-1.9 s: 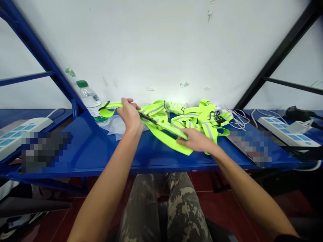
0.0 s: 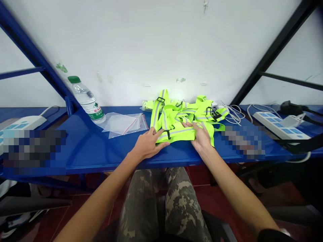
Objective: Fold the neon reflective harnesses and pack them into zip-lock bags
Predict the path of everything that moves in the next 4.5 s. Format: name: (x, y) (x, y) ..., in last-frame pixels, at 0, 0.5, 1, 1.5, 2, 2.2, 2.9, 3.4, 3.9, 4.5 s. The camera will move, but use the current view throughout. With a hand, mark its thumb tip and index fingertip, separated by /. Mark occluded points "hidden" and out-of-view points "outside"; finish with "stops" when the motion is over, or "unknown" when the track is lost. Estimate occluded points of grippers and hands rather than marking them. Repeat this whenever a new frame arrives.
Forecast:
neon reflective harness: (172, 126) (170, 127) (164, 121) (167, 124) (167, 124) (168, 124) (168, 128) (169, 131) (162, 131) (164, 130)
left hand: (168, 142)/(164, 130) (169, 140)/(169, 135) (161, 130)/(159, 139) (155, 137)/(156, 135) (158, 138)/(163, 139) (164, 138)/(164, 139) (165, 143)/(165, 145) (164, 151)/(163, 154) (162, 150)/(162, 153) (162, 145)/(162, 147)
right hand: (192, 120)/(196, 123) (182, 121)/(175, 123) (164, 129)/(158, 125) (168, 147)/(165, 144) (167, 142)/(165, 143) (167, 142)/(166, 142) (174, 103)/(181, 104) (174, 88)/(175, 92) (156, 103)/(157, 97) (176, 128)/(171, 124)

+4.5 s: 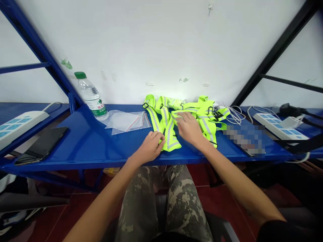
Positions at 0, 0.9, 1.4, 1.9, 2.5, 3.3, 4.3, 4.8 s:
neon reflective harness: (167, 128) (168, 133) (167, 130) (165, 135) (165, 127) (165, 122) stops
left hand: (164, 141)/(164, 144) (163, 145)/(161, 146) (163, 149)/(160, 149) (159, 163)/(162, 150) (165, 145)/(159, 139) (166, 135)/(165, 130) (168, 131)/(165, 128) (164, 127)/(163, 132)
right hand: (178, 126)/(173, 122) (165, 162)/(162, 154) (170, 155)/(164, 152) (163, 161)/(162, 151) (166, 143)/(165, 145) (168, 134)/(166, 136) (169, 143)/(167, 138) (168, 136)/(169, 137)

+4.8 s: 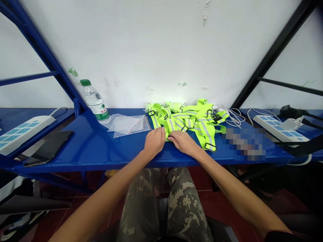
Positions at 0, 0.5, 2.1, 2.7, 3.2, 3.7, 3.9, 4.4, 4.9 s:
neon reflective harness: (166, 127) (165, 130) (168, 137) (167, 135) (166, 132) (165, 129) stops
left hand: (164, 130)/(163, 134) (163, 126)/(163, 130) (168, 135)/(167, 133) (170, 135)/(167, 131) (166, 126)/(165, 129) (163, 125)/(162, 129) (162, 124)/(161, 128) (164, 124)/(162, 122) (165, 125)/(162, 120)
right hand: (168, 138)/(169, 139) (164, 130)/(169, 136) (159, 118)/(162, 114) (173, 150)/(167, 139) (174, 141)/(166, 134) (170, 128)/(163, 128) (165, 127)/(164, 128) (166, 128)/(166, 130) (166, 125)/(164, 122)

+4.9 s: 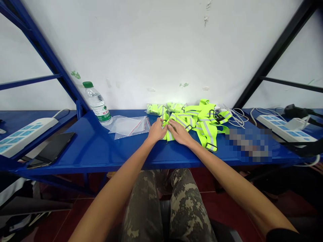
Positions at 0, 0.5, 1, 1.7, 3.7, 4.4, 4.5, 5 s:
neon reflective harness: (168, 130) (167, 130) (168, 130) (167, 131) (169, 124) stops
left hand: (167, 126)/(163, 121) (167, 126)/(164, 121) (166, 125)/(164, 124) (164, 122)/(162, 127) (166, 113)/(164, 117) (163, 112)/(165, 115) (164, 112)/(165, 114) (163, 110)/(162, 110)
right hand: (168, 126)/(166, 124) (168, 133)/(168, 132) (169, 137)/(167, 132) (169, 126)/(167, 124) (163, 130)/(166, 118) (161, 131)/(164, 121) stops

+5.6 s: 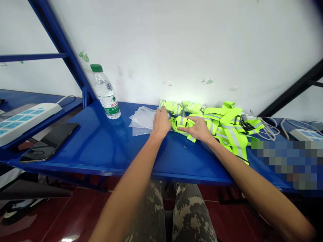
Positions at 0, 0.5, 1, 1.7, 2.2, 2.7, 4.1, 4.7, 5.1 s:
neon reflective harness: (183, 125) (186, 123) (188, 123) (191, 124) (189, 126) (193, 127) (198, 124) (191, 119) (190, 116)
clear zip-lock bag: (148, 118) (150, 117) (152, 117) (158, 119) (159, 112) (167, 105) (184, 109) (189, 110) (190, 110)
stack of clear zip-lock bags: (141, 125) (160, 123) stops
left hand: (165, 121)/(166, 110) (163, 121)/(163, 116) (167, 117)/(168, 113) (175, 120)/(174, 113) (178, 116)/(178, 110) (187, 117)/(191, 113) (203, 136)/(202, 123) (182, 123)/(186, 120) (187, 123)/(186, 121)
right hand: (178, 128)/(182, 120) (181, 126)/(188, 117) (184, 125)/(190, 118) (188, 124)/(189, 118) (184, 126)/(188, 120) (186, 124)/(190, 115) (196, 120)/(200, 115) (191, 119)/(198, 116) (190, 119)/(196, 117)

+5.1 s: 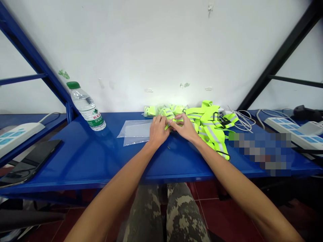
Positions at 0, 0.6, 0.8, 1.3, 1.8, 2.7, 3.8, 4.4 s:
neon reflective harness: (171, 120) (173, 116) (172, 116) (169, 115) (171, 115) (178, 110) (162, 133) (160, 135)
clear zip-lock bag: (168, 114) (173, 111) (172, 111) (168, 113) (170, 113) (180, 108) (161, 132) (159, 134)
left hand: (169, 126)/(168, 125) (170, 123)/(171, 120) (169, 122)/(169, 124) (167, 124)/(168, 122) (164, 126)/(168, 123) (180, 119)/(170, 98) (169, 114)/(164, 122) (164, 119)/(163, 120)
right hand: (169, 122)/(176, 120) (177, 118)/(176, 116) (175, 121)/(172, 116) (178, 119)/(177, 116) (179, 121)/(175, 119) (185, 113)/(188, 109) (170, 121)/(173, 128) (168, 123)/(169, 126)

